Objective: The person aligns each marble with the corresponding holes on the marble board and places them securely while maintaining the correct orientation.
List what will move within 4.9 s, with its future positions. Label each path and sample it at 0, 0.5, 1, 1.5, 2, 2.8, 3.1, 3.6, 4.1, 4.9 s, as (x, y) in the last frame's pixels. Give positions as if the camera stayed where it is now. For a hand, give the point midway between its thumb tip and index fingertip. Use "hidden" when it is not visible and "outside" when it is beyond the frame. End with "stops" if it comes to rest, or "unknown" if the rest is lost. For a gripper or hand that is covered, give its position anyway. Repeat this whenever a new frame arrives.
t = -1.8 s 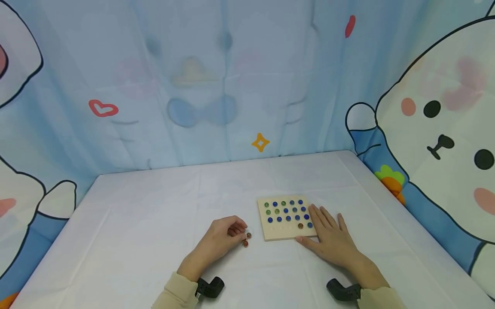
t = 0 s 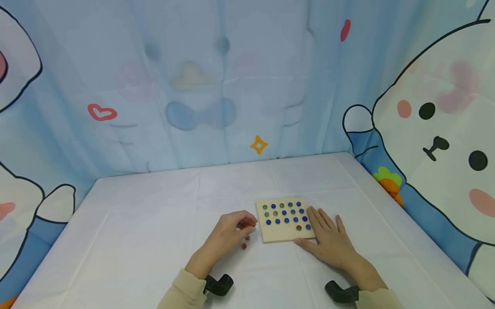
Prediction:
amber glass marble: (255, 226) (267, 222) (279, 223) (286, 223) (289, 225) (291, 228) stops
left hand: (270, 224) (280, 221) (292, 220) (299, 220) (303, 221) (304, 224) (305, 223) (299, 221) (289, 219) (272, 220)

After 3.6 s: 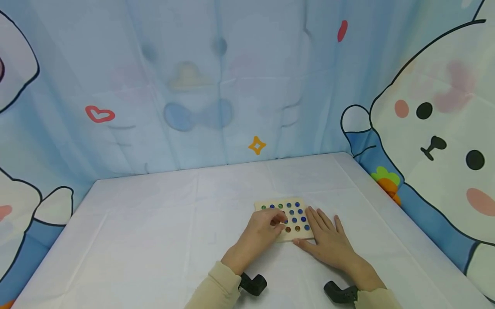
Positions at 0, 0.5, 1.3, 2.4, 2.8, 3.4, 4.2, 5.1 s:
amber glass marble: (246, 238) (246, 238) (246, 238) (246, 238) (248, 236) (255, 228) (266, 223) (277, 226)
left hand: (298, 221) (287, 220) (271, 220) (264, 234) (263, 233) (270, 227) (280, 221) (293, 223)

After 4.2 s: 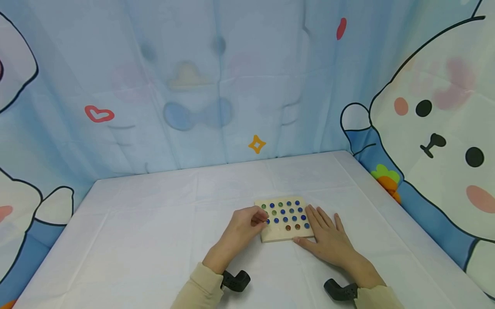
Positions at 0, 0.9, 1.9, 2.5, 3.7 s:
amber glass marble: (266, 221) (277, 225) (280, 229) stops
left hand: (280, 219) (292, 222) (293, 225) (287, 220) (268, 222)

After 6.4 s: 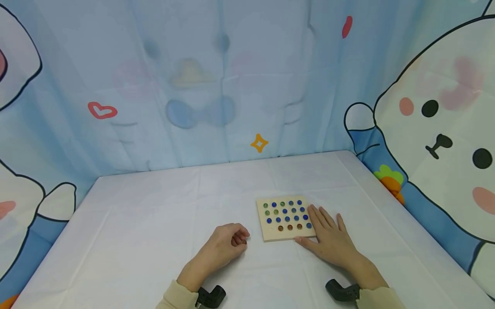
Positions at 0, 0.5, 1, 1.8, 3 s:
amber glass marble: (246, 242) (247, 240) (251, 231) (266, 225) hidden
left hand: (261, 239) (262, 237) (266, 229) (280, 223) unknown

